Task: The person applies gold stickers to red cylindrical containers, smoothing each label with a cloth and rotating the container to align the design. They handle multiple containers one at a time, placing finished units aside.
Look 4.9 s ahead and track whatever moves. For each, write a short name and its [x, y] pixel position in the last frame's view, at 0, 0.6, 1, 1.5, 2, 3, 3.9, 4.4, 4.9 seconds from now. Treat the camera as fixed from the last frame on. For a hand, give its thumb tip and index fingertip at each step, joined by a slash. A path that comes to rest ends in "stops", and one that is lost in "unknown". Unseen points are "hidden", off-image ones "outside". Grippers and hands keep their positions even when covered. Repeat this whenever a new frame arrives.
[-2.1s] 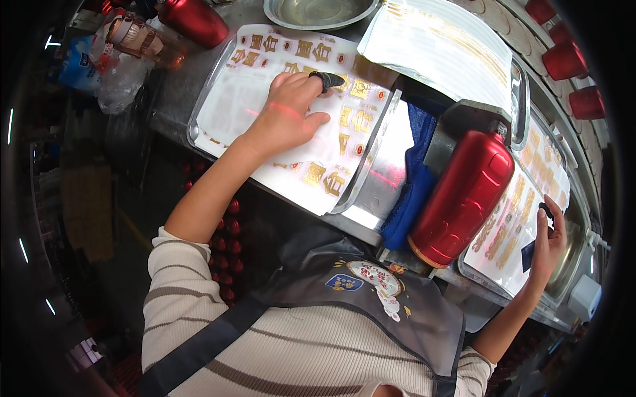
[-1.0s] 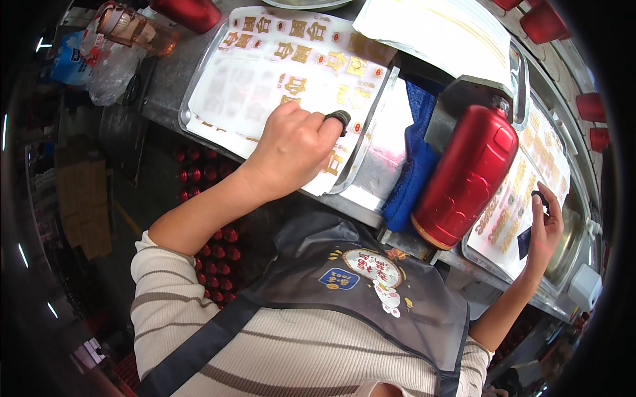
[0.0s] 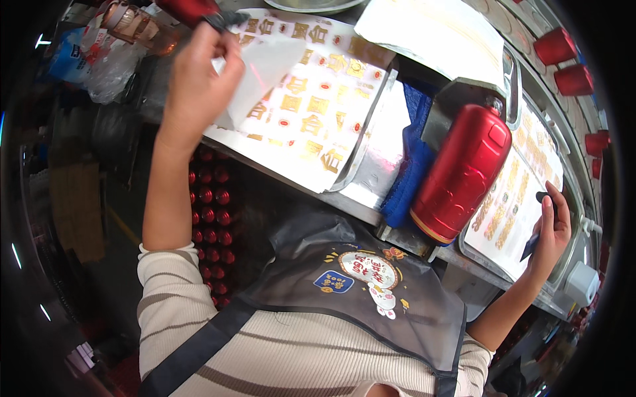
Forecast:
red bottle: [462, 172] [462, 172] [462, 172] [462, 172] [462, 172] [462, 172] [450, 165] [459, 168] [459, 170]
gold character sticker: [358, 98] [437, 117] [475, 131] [458, 122] outside [353, 101] [440, 153] [448, 161] [451, 165]
white backing paper: [253, 74] [389, 86] [500, 126] [503, 150] [550, 274] hidden hidden hidden hidden
dark blue scraper: [530, 247] [522, 244] [512, 240] [508, 247] [515, 277] [518, 299] [510, 268] [492, 220] hidden
left hand: [237, 44]/[231, 37] [484, 246]/[497, 237] [454, 113]/[423, 16] [473, 97]/[459, 53] outside [417, 95]/[444, 70] [464, 94]/[458, 63] [464, 188]/[454, 127] [463, 191]/[456, 134]
right hand: [545, 200]/[548, 187] [559, 63]/[485, 41] [536, 175]/[521, 142] [542, 190]/[530, 168] [553, 300]/[557, 291] [541, 292]/[546, 287] [468, 186]/[495, 153] [469, 196]/[494, 149] [467, 190]/[497, 138]

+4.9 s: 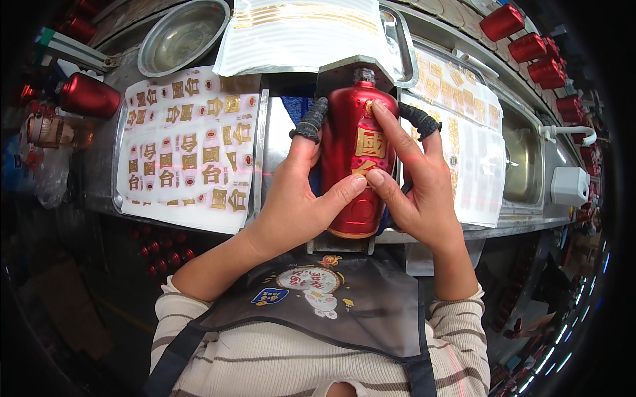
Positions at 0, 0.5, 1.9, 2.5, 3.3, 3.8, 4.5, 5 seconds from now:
red bottle: [359, 157] [362, 157] [371, 154] [371, 149] [367, 150] [368, 149] [372, 150] [367, 165]
left hand: [363, 179]/[337, 124] [366, 178]/[340, 125] [363, 167]/[329, 110] [363, 139]/[332, 93] [359, 147]/[328, 95] [367, 126]/[341, 98] [367, 109]/[338, 102] [379, 94]/[350, 85]
right hand: [368, 175]/[377, 109] [370, 177]/[379, 109] [378, 165]/[401, 108] [376, 136]/[390, 100] [374, 145]/[390, 102] [376, 132]/[391, 99] [379, 116]/[385, 98] [380, 115]/[386, 93]

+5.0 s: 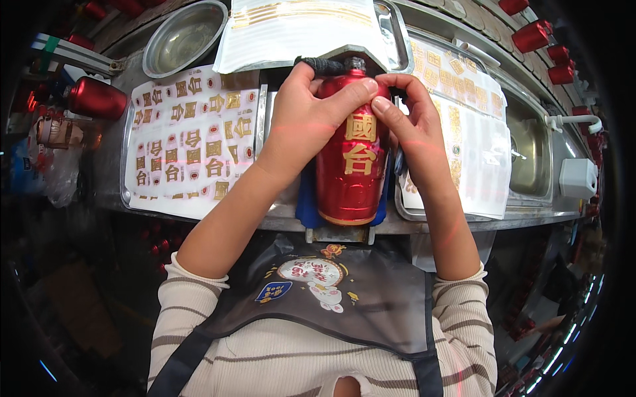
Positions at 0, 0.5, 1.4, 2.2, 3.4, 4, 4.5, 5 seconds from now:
dark blue scraper: hidden [401, 210] [396, 215] [433, 154] [404, 132] [414, 154] [416, 122] [371, 173]
left hand: [372, 82]/[346, 76] [349, 162]/[315, 145] [353, 169]/[316, 146] [359, 174]/[325, 143] [356, 176]/[347, 112] [356, 141]/[341, 119] [351, 155]/[344, 135] [307, 162]/[300, 124]
right hand: [375, 103]/[382, 82] [377, 156]/[387, 113] [368, 164]/[389, 113] [444, 120]/[427, 111] [411, 109]/[423, 101] [410, 146]/[425, 134] [407, 119]/[420, 104] [384, 189]/[379, 178]

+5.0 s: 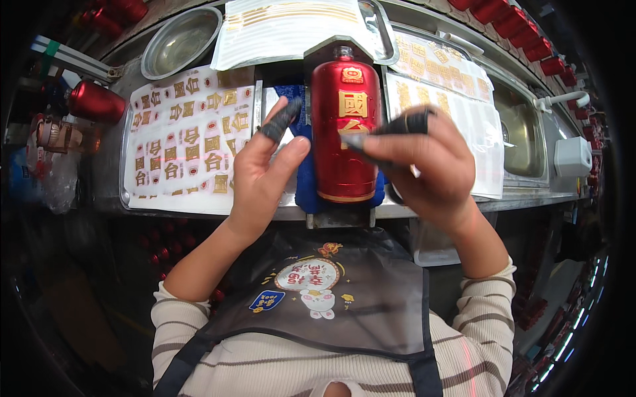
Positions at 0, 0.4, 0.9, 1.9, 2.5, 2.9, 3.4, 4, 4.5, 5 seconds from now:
dark blue scraper: [366, 149] [402, 139] [405, 141] [380, 185] [382, 181] [415, 133] [353, 196] [406, 141] [482, 179] [511, 179]
left hand: [303, 145]/[296, 113] [346, 142]/[328, 114] [345, 153]/[352, 131] [357, 145]/[338, 134] [345, 113]/[324, 109] [357, 126]/[340, 114] [300, 173]/[298, 146] [337, 138]/[316, 101] [328, 139]/[305, 98] [338, 139]/[313, 100]
right hand: [380, 166]/[373, 151] [399, 131]/[409, 127] [401, 132]/[410, 128] [373, 133]/[389, 122] [370, 136]/[385, 124] [419, 121]/[419, 101] [374, 197]/[351, 195] [410, 142]/[414, 128] [472, 153]/[496, 138] [501, 149]/[505, 157]

